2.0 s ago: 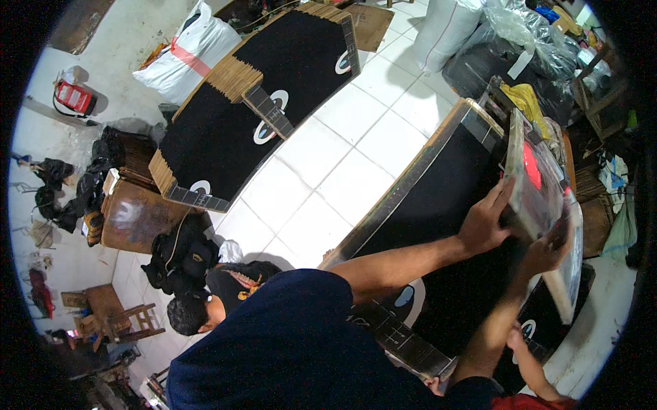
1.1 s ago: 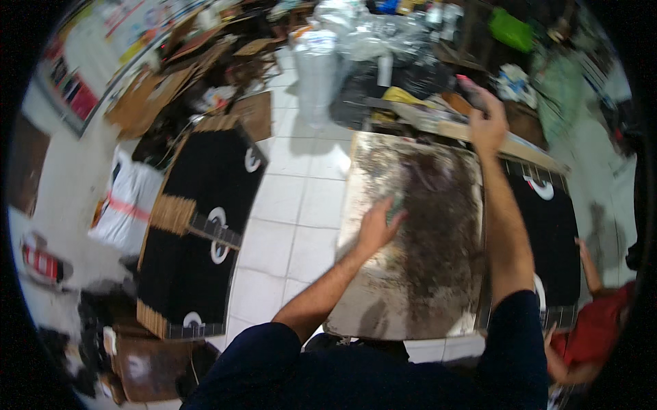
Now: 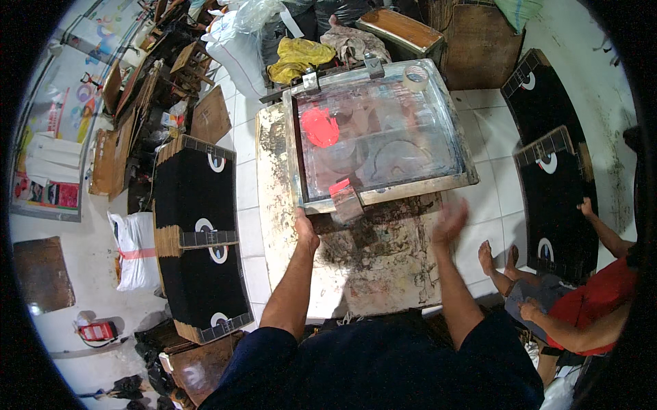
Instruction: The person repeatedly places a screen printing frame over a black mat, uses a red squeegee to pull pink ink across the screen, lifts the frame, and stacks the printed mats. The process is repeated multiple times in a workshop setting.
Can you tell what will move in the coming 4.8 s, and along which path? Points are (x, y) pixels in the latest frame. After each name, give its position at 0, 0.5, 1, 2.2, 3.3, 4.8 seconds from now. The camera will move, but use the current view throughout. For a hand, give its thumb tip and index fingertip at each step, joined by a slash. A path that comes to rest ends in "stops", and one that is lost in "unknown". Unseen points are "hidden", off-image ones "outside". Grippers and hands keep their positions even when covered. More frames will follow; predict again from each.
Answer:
wooden screen printing frame: (375, 135) (378, 139) (379, 138) (355, 133) stops
dark prop stick: hidden hidden (481, 230) (446, 222) hidden hidden
left hand: (296, 205)/(308, 205) (284, 208)/(297, 209) (283, 207)/(295, 207) (315, 261)/(314, 251) (237, 270)/(236, 269) (205, 238)/(184, 250)
right hand: (435, 208)/(451, 201) (439, 230)/(430, 234) (544, 199)/(532, 195) (442, 236)/(453, 234) (199, 159)/(198, 148) (201, 131)/(198, 137)

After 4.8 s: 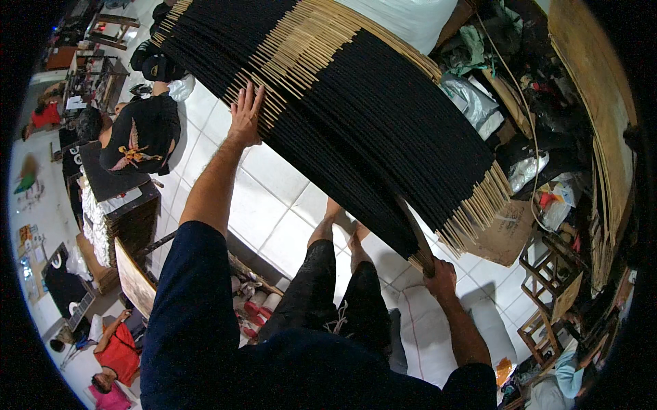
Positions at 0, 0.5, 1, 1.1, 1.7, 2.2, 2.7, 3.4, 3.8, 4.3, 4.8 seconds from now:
stack of black fabric boards: (334, 184) (351, 197) (347, 237) (347, 238) (344, 235) (321, 260) (350, 295) (346, 284) (253, 230) (216, 218) (208, 230)
left hand: (260, 141)/(263, 85) (254, 136)/(263, 81) (273, 138)/(273, 156) (280, 145)/(277, 155) (274, 129)/(257, 130) (343, 131)/(330, 113) (472, 223)/(472, 202) (459, 326)/(469, 315) (335, 322)/(344, 313) (283, 298)/(292, 291) (250, 315)/(256, 306)
right hand: (422, 276)/(434, 257) (435, 290)/(443, 270) (411, 323)/(424, 310) (410, 322)/(418, 310) (403, 307)/(410, 302) (323, 341)/(322, 340) (282, 350)/(279, 345) (237, 247)/(240, 238) (185, 158)/(187, 154) (160, 161)/(163, 157) (157, 178)/(167, 176)

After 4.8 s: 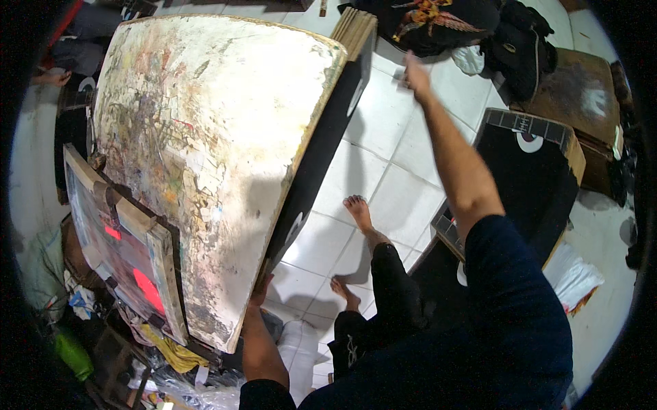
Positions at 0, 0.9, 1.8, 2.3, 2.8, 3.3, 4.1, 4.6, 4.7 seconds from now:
stack of black fabric boards: (320, 149) (304, 136) (317, 161) stops
stack of black fabric boards: hidden hidden hidden (520, 187) (491, 173) (477, 195) (362, 323) (341, 354) (341, 357)
left hand: (247, 272)/(254, 262) (267, 256)/(244, 254) (345, 199)/(318, 179) (549, 82)/(531, 80) (525, 76)/(518, 65) (533, 92)/(529, 81) (482, 268)/(485, 257) (421, 350)/(427, 345) (413, 361)/(419, 357)
right hand: (403, 59)/(396, 68) (392, 309)/(391, 304) (481, 279)/(466, 282) (447, 288)/(432, 282) (433, 254)/(421, 247) (411, 258)/(404, 256) (249, 318)/(242, 312) (236, 308)/(233, 293) (253, 306)/(252, 291)

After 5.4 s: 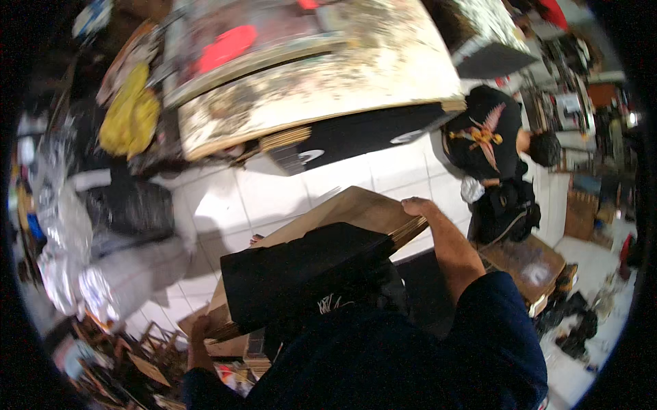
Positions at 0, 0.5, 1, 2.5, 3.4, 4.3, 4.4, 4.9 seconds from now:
wooden screen printing frame: (251, 39) (251, 39) (251, 39) (251, 39) (251, 39) (223, 0) outside (124, 4)
squeegee with pink ink: (321, 10) (321, 10) (321, 10) (321, 10) (321, 10) outside outside hidden
stack of black fabric boards: (313, 266) (399, 183) (414, 136) (480, 74) stops
left hand: (212, 320)/(211, 323) (250, 236)/(249, 236) (253, 188)/(260, 194) (370, 100)/(351, 112) (388, 103)/(375, 113) (323, 42)/(289, 43) (283, 16)/(270, 20) (336, 33)/(329, 36)
right hand: (402, 206)/(404, 206) (461, 179)/(460, 177) (462, 141)/(454, 147) (501, 134)/(495, 131) (403, 1)/outside outside outside unknown

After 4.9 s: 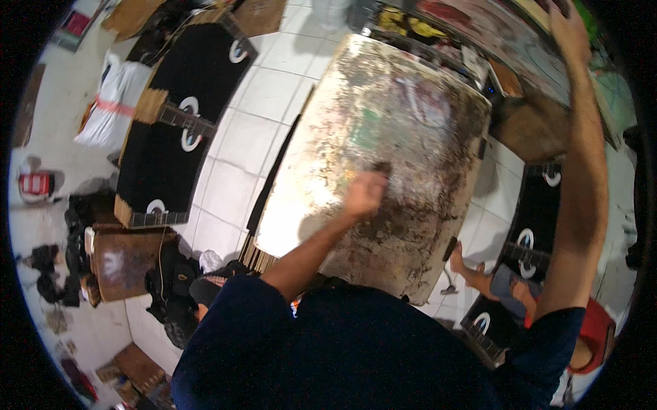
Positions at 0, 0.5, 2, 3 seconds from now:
wooden screen printing frame: (513, 46) (535, 37) (504, 37) (504, 50)
squeegee with pink ink: (552, 6) hidden (535, 7) hidden
board with black printed fabric: hidden (286, 170) (323, 180) (370, 172)
left hand: (377, 185)/(381, 181) (266, 216)/(263, 213) (403, 290)/(414, 281) (241, 213)/(246, 226)

